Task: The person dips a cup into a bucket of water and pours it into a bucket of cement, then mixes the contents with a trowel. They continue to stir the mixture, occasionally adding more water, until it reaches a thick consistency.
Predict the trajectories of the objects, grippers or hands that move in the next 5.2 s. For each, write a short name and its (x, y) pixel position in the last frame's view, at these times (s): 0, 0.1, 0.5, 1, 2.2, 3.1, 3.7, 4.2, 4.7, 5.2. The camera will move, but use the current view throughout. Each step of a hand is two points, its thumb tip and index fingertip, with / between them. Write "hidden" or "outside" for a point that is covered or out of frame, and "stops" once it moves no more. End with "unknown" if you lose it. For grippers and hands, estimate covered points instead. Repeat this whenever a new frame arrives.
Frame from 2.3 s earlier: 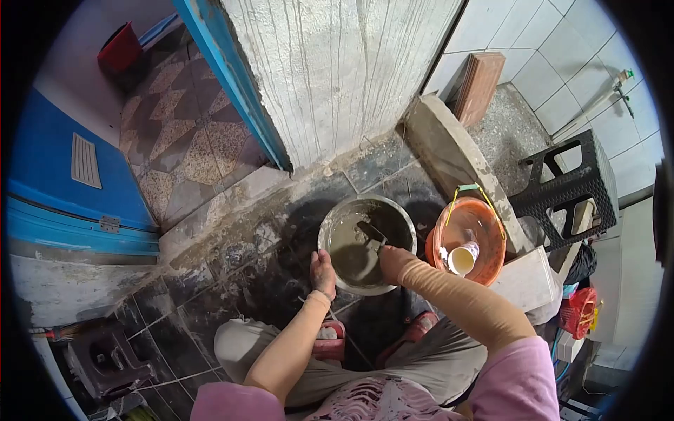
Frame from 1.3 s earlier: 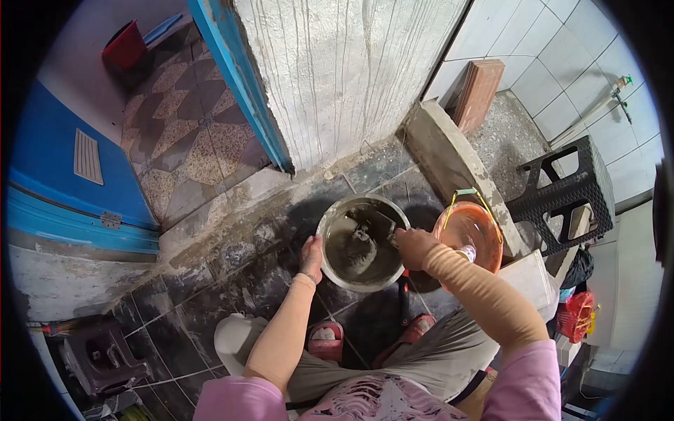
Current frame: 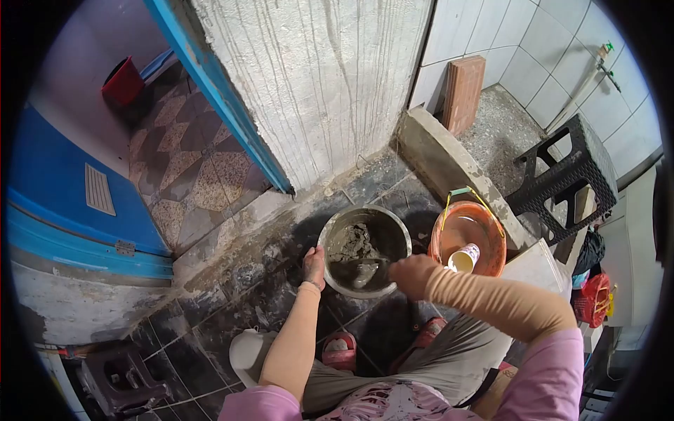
wooden-handled trowel: (379, 263) (389, 259) (374, 261) (386, 264) (360, 238) (370, 268) (368, 245) (362, 241) (395, 260) (362, 255)
right hand: (403, 282)/(403, 277) (417, 278)/(416, 272) (385, 288)/(389, 285) (391, 272)/(397, 274) (375, 250)/(375, 239) (390, 282)/(389, 280) (379, 272)/(382, 261) (394, 263)/(391, 256) (407, 278)/(406, 275) (378, 271)/(376, 266)

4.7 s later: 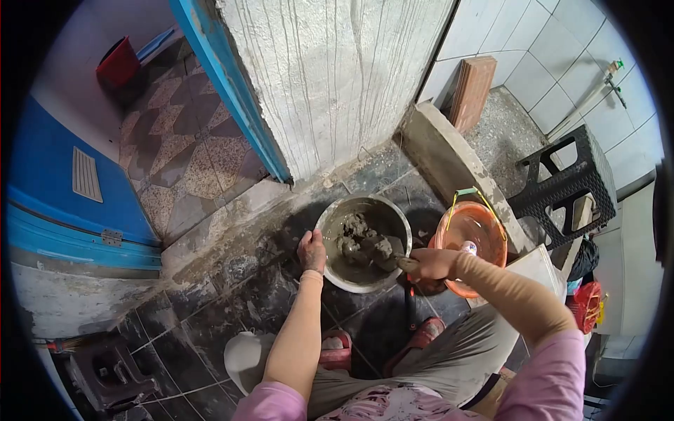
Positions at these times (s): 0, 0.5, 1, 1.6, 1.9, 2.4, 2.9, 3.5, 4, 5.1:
wooden-handled trowel: (402, 261) (366, 253) (376, 248) (394, 251) (394, 251) (394, 251) (394, 251) (394, 251) (394, 251) (386, 251)
patterned paper cup: (469, 248) (469, 248) (469, 248) (472, 261) (465, 259) (485, 243) (432, 221) (404, 215) (464, 223) (459, 239)
right hand: (415, 279)/(413, 277) (382, 271)/(379, 265) (403, 270)/(400, 262) (468, 262)/(470, 244) (464, 263)/(467, 245) (491, 239)/(484, 224) (444, 209)/(434, 198) (404, 199)/(403, 195) (482, 223)/(477, 201) (395, 255)/(410, 256)

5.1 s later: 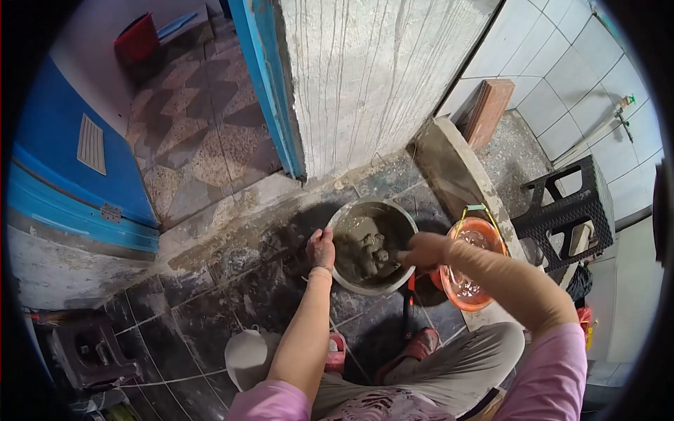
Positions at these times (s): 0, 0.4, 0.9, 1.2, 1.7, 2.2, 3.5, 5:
wooden-handled trowel: (398, 257) (377, 257) (395, 239) (374, 246) (407, 250) (369, 254) (359, 258) (376, 259)
left hand: (326, 226)/(324, 235) (330, 228)/(320, 229) (331, 226)/(333, 224) (330, 227)/(332, 230) (331, 223)/(322, 225) stops
right hand: (407, 262)/(420, 264) (378, 262)/(387, 268) (411, 254)/(406, 244) (386, 255)/(388, 256) (412, 257)/(418, 258) (380, 275)/(382, 273) (371, 283)/(374, 280) (381, 270)/(387, 267)

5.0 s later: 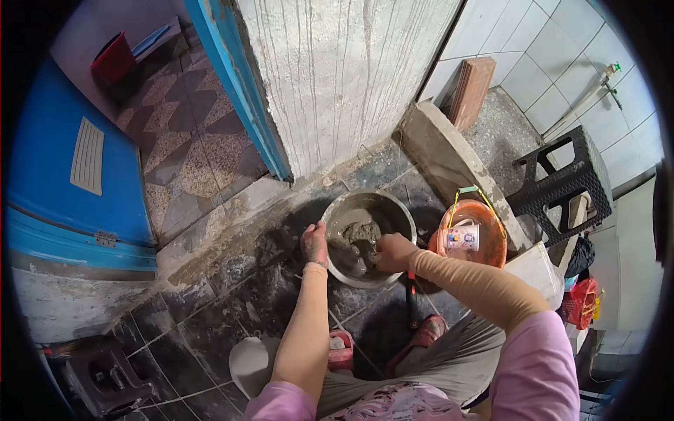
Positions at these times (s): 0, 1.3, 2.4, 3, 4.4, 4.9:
wooden-handled trowel: (371, 253) (377, 258) (370, 229) (398, 246) (390, 255) (384, 262)
left hand: (323, 221)/(317, 224) (317, 222)/(318, 233) (316, 222)/(318, 233) (320, 230)/(324, 240) stops
right hand: (377, 264)/(383, 260) (401, 268)/(402, 267) (378, 253)/(379, 247) (418, 262)/(419, 253) (399, 287)/(405, 269) (407, 302)/(406, 288)

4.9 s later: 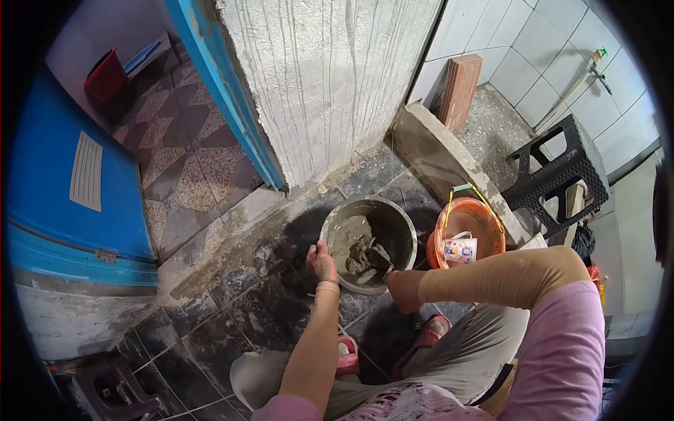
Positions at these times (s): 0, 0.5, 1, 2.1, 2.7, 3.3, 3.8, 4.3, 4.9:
wooden-handled trowel: (382, 264) (370, 263) (384, 260) (369, 257) (376, 244) (374, 265) (396, 233) (375, 241) (393, 249)
left hand: (318, 239)/(322, 248) (318, 239)/(315, 243) (322, 237)/(322, 245) (321, 237)/(322, 245) (317, 235)/(319, 246) (321, 235)/(321, 244) (322, 219)/(322, 228) (325, 209)/(321, 219) (335, 220)/(331, 232)
right hand: (407, 303)/(406, 289) (373, 267)/(372, 270) (383, 266)/(391, 266) (377, 242)/(379, 248) (395, 250)/(391, 245) (372, 268)/(373, 266) (424, 256)/(417, 243) (400, 258)/(395, 254) (405, 253)/(413, 247)

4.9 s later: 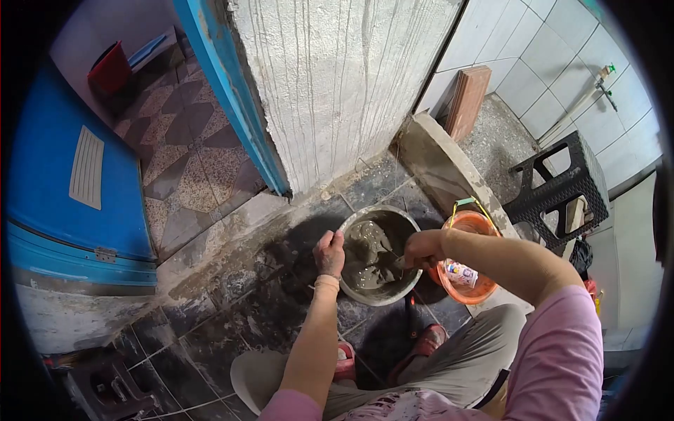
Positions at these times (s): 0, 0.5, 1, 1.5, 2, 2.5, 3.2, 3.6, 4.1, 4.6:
wooden-handled trowel: (396, 262) (398, 284) (389, 299) (382, 276) (391, 249) (388, 250) (377, 280) (373, 274) (384, 272) (364, 266)
metal basin of cement: (379, 255) (387, 260) (383, 259) (379, 255) (366, 253) (375, 251) (368, 254) stops
left hand: (339, 231)/(334, 242) (347, 238)/(342, 249) (340, 246)/(336, 256) (336, 238)/(331, 247) (320, 236)/(317, 247) (333, 236)/(330, 247) (321, 246)/(319, 251) stops
right hand: (408, 267)/(416, 262) (400, 287)/(404, 290) (390, 302)/(392, 303) (401, 310)/(395, 292) (423, 255)/(415, 250) (405, 266)/(397, 249) (379, 306)/(379, 285) (376, 309)/(375, 284) (389, 277)/(391, 275) (382, 286)/(372, 274)

